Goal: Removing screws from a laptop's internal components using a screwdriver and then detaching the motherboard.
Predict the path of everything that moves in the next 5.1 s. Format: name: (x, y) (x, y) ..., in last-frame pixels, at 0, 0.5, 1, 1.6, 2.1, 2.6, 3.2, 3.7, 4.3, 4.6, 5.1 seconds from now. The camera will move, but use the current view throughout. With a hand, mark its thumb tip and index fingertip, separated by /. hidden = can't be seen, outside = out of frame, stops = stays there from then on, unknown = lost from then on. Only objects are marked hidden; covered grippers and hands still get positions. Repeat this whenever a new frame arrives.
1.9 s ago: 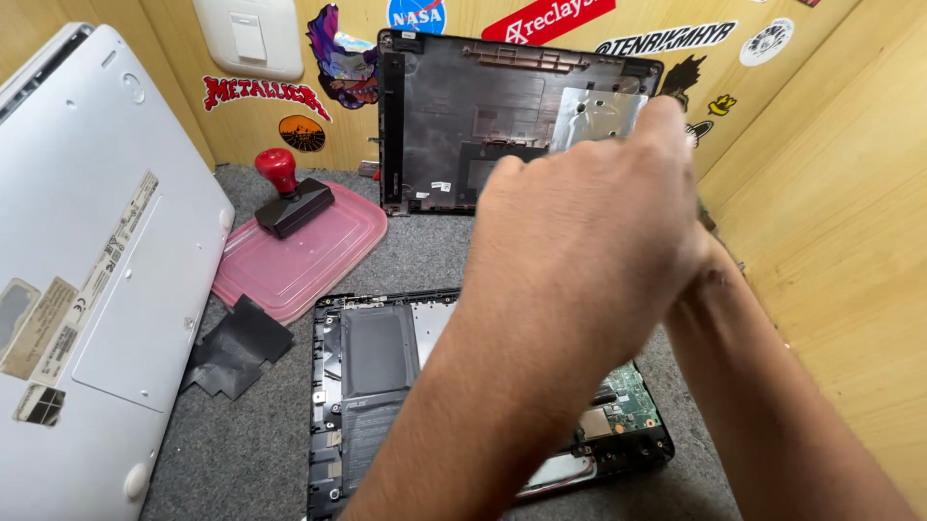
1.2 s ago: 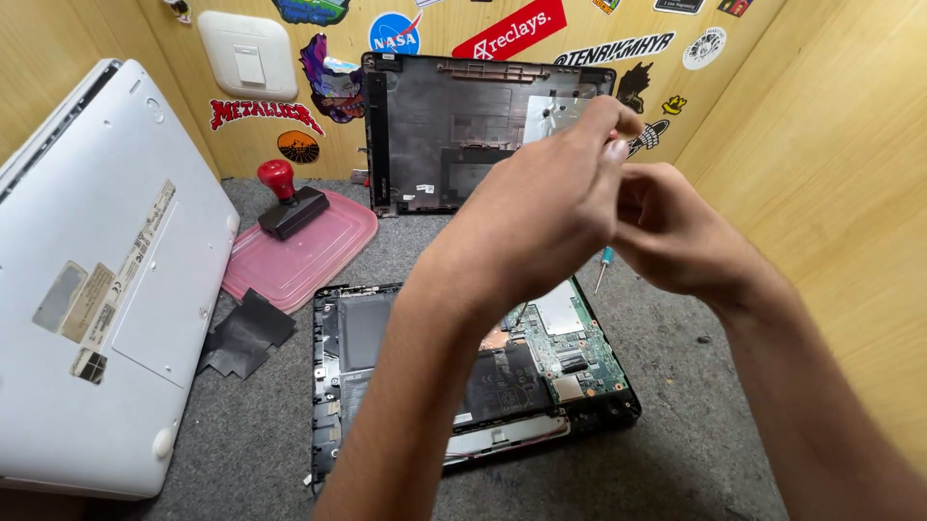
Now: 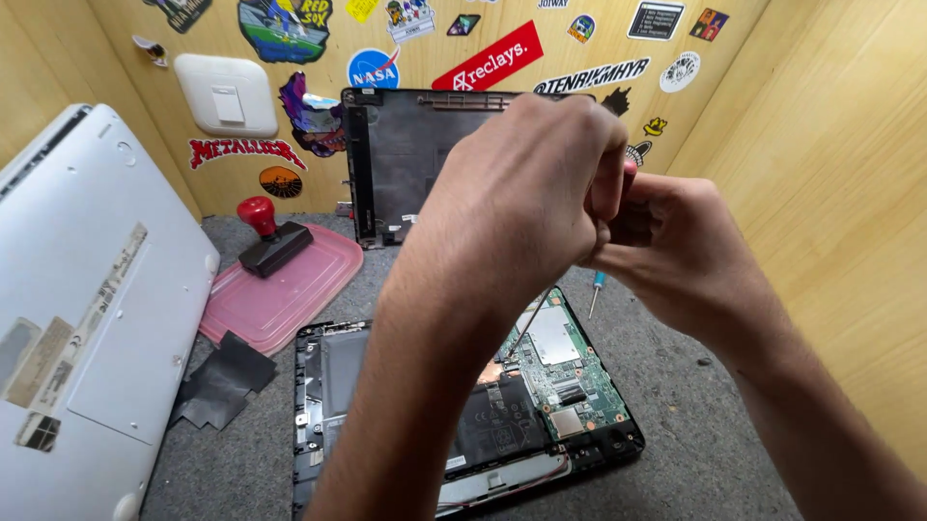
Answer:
red-handled screwdriver: (582, 246) (556, 253) (541, 248) (551, 248) (554, 250) (541, 247) (554, 243) (552, 244) (568, 240) (623, 185) (653, 154)
left hand: (573, 209)/(600, 224) (592, 214)/(568, 203) (583, 160)/(543, 167) (616, 164)/(594, 161) (602, 188)/(599, 184) (598, 187)/(553, 210) (638, 187)/(544, 223) (576, 207)/(575, 191) (625, 198)/(576, 155) (552, 219)/(547, 163) (505, 279)/(504, 282)
right hand: (554, 252)/(585, 241) (561, 247)/(575, 183) (542, 237)/(570, 164) (549, 240)/(566, 154) (553, 255)/(578, 124) (538, 260)/(567, 120) (546, 248)/(567, 120) (559, 252)/(573, 124) (567, 240)/(577, 123) (614, 188)/(646, 83) (650, 129)/(697, 73)

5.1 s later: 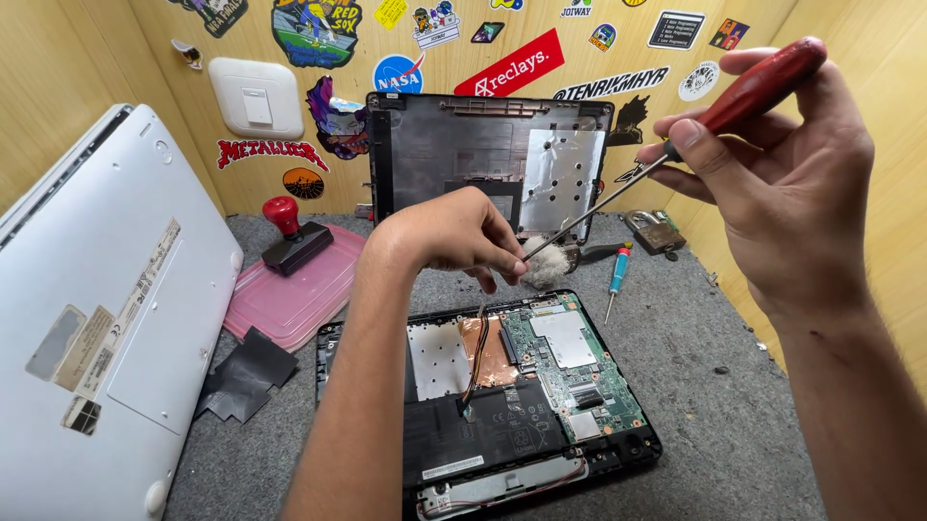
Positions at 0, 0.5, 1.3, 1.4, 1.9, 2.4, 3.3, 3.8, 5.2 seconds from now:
red-handled screwdriver: (675, 151) (659, 205) (711, 239) (712, 239) (706, 240) (703, 240) stops
green laptop motherboard: (571, 368) (571, 368) (571, 368) (571, 368) (571, 368) (571, 368) (579, 379) (584, 378) (539, 337)
left hand: (522, 274)/(520, 278) (449, 295)/(461, 288) (561, 368)/(521, 292) (563, 368)/(519, 284) (529, 365)/(515, 336) (517, 346)/(501, 289) (598, 335)/(582, 307) (629, 338)/(589, 325) (547, 312)/(520, 296)
right hand: (673, 125)/(720, 71) (665, 183)/(706, 161) (705, 224)/(757, 213) (706, 222)/(759, 211) (704, 224)/(758, 211) (701, 222)/(753, 211) stops

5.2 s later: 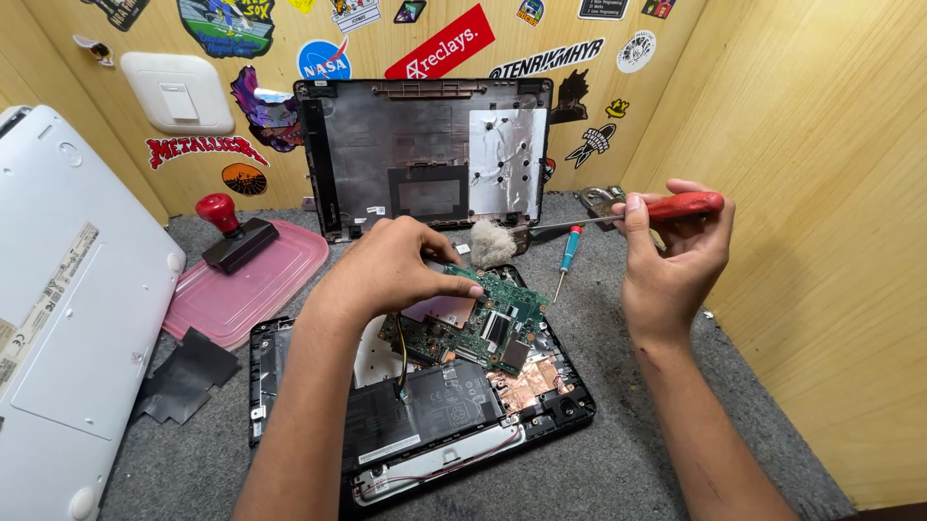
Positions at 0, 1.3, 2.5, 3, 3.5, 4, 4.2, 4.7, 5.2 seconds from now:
red-handled screwdriver: (626, 217) (586, 230) stops
green laptop motherboard: (475, 318) (499, 322) (490, 310) (514, 315) (481, 224) (343, 186) (346, 212) (350, 206) (366, 200)
black laptop bottom cover: (424, 158) (424, 158) (424, 158) (424, 158) (424, 158) (424, 158) (424, 158) (424, 158) (444, 152)
left hand: (481, 293)/(458, 279) (517, 298)/(506, 251) (498, 274)/(488, 233) (489, 233)/(487, 218) (431, 197)/(437, 220) (312, 177)/(310, 180) (324, 198)/(318, 201) (328, 227)/(287, 206) (327, 230)/(292, 163)
right hand: (632, 196)/(673, 182) (514, 358)/(527, 336) (543, 324)/(545, 318) (589, 298)/(583, 319) (612, 292)/(579, 300) (563, 312)/(561, 296) (564, 314)/(577, 281) stops

